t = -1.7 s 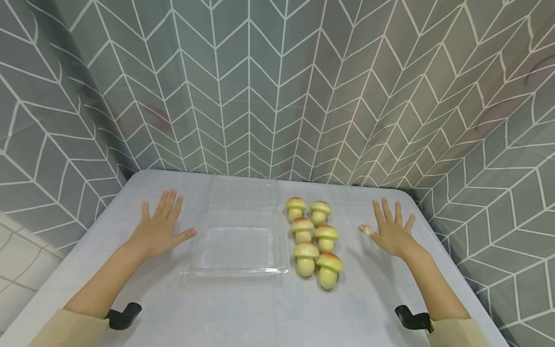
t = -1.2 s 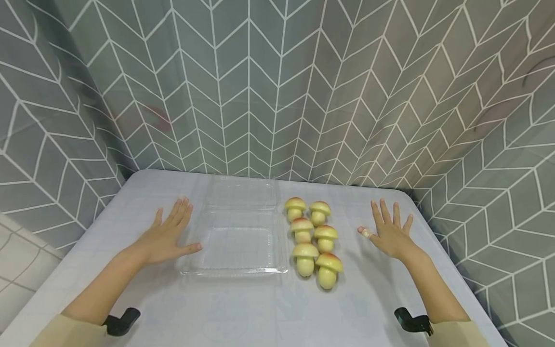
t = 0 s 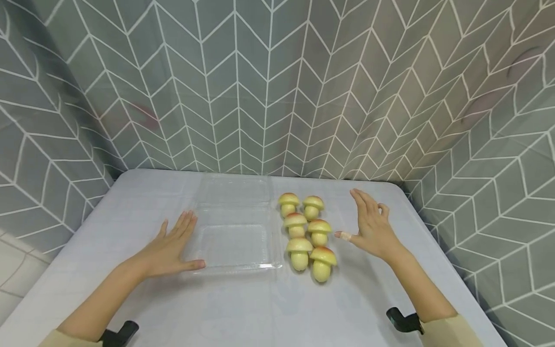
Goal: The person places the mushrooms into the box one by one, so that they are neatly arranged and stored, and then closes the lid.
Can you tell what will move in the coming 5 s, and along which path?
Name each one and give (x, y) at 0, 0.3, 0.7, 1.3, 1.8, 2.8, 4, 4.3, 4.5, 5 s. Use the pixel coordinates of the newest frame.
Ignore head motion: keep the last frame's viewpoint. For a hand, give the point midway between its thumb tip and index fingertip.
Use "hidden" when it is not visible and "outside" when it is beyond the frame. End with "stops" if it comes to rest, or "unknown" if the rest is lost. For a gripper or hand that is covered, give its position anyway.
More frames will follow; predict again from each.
yellow toy mushroom with reddish cap: (323, 263) (323, 263) (323, 263) (323, 263) (323, 263) (325, 259) (310, 220) (298, 211) (291, 209) (272, 203)
right hand: (344, 214) (337, 224) (329, 239) (322, 258) (317, 269) (322, 261) (307, 223) (294, 214) (286, 211) (266, 206)

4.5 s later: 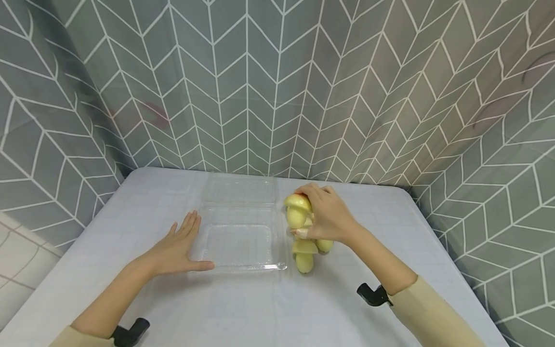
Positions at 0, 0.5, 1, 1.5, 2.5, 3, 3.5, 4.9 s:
yellow toy mushroom with reddish cap: (297, 210) (279, 204) (261, 202) (244, 201) (215, 206) (213, 219) (217, 232) (216, 228)
right hand: (292, 213) (272, 207) (253, 205) (237, 203) (208, 211) (206, 223) (212, 234) (244, 221)

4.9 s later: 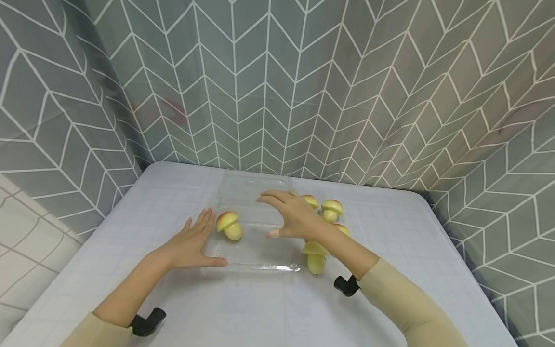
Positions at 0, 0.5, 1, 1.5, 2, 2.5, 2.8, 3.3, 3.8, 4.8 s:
yellow toy mushroom with reddish cap: (316, 256) (316, 256) (316, 256) (316, 256) (316, 256) (316, 256) (316, 256) (316, 256) (315, 256) (319, 228)
right hand: (259, 220) (280, 219) (297, 219) (306, 221) (316, 224) (321, 230) (319, 240) (313, 259) (311, 263) (317, 229)

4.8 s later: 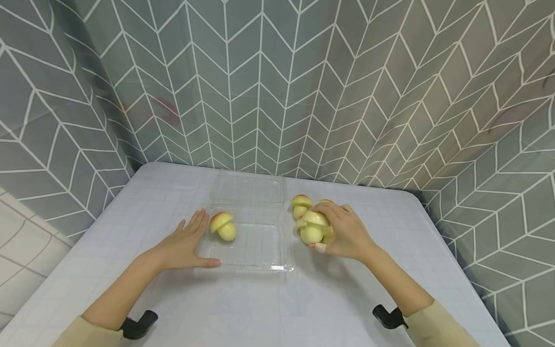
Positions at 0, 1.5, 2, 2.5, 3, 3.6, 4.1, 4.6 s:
yellow toy mushroom with reddish cap: (312, 227) (293, 211) (282, 210) (269, 212) (258, 213) (243, 219) (233, 224) (229, 241)
right hand: (311, 229) (288, 214) (278, 214) (265, 214) (252, 216) (237, 223) (227, 228) (224, 245)

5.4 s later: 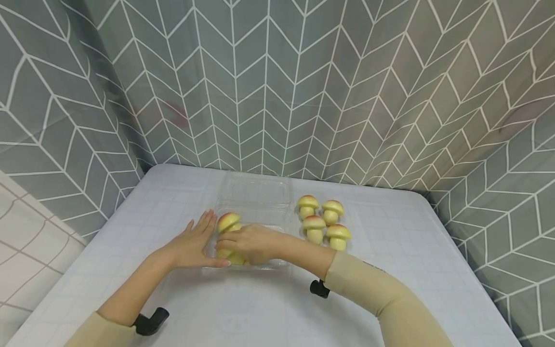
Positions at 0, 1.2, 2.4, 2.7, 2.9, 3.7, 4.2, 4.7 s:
right hand: (227, 257) (246, 238) (282, 230) (293, 229) (298, 229) (316, 230) (329, 231) (333, 234)

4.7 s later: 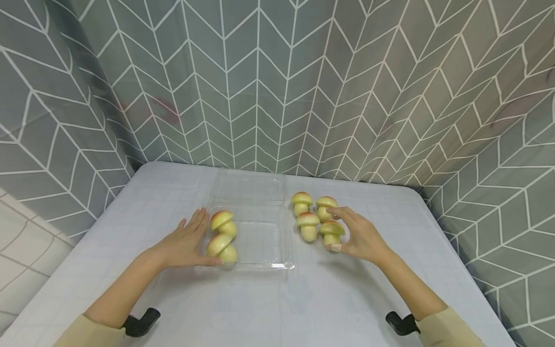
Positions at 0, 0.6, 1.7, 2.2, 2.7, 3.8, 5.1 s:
yellow toy mushroom with reddish cap: (331, 234) (331, 234) (331, 235) (331, 230) (328, 225) (323, 218) (309, 215)
right hand: (327, 231) (327, 236) (326, 240) (327, 233) (324, 230) (319, 223) (304, 219)

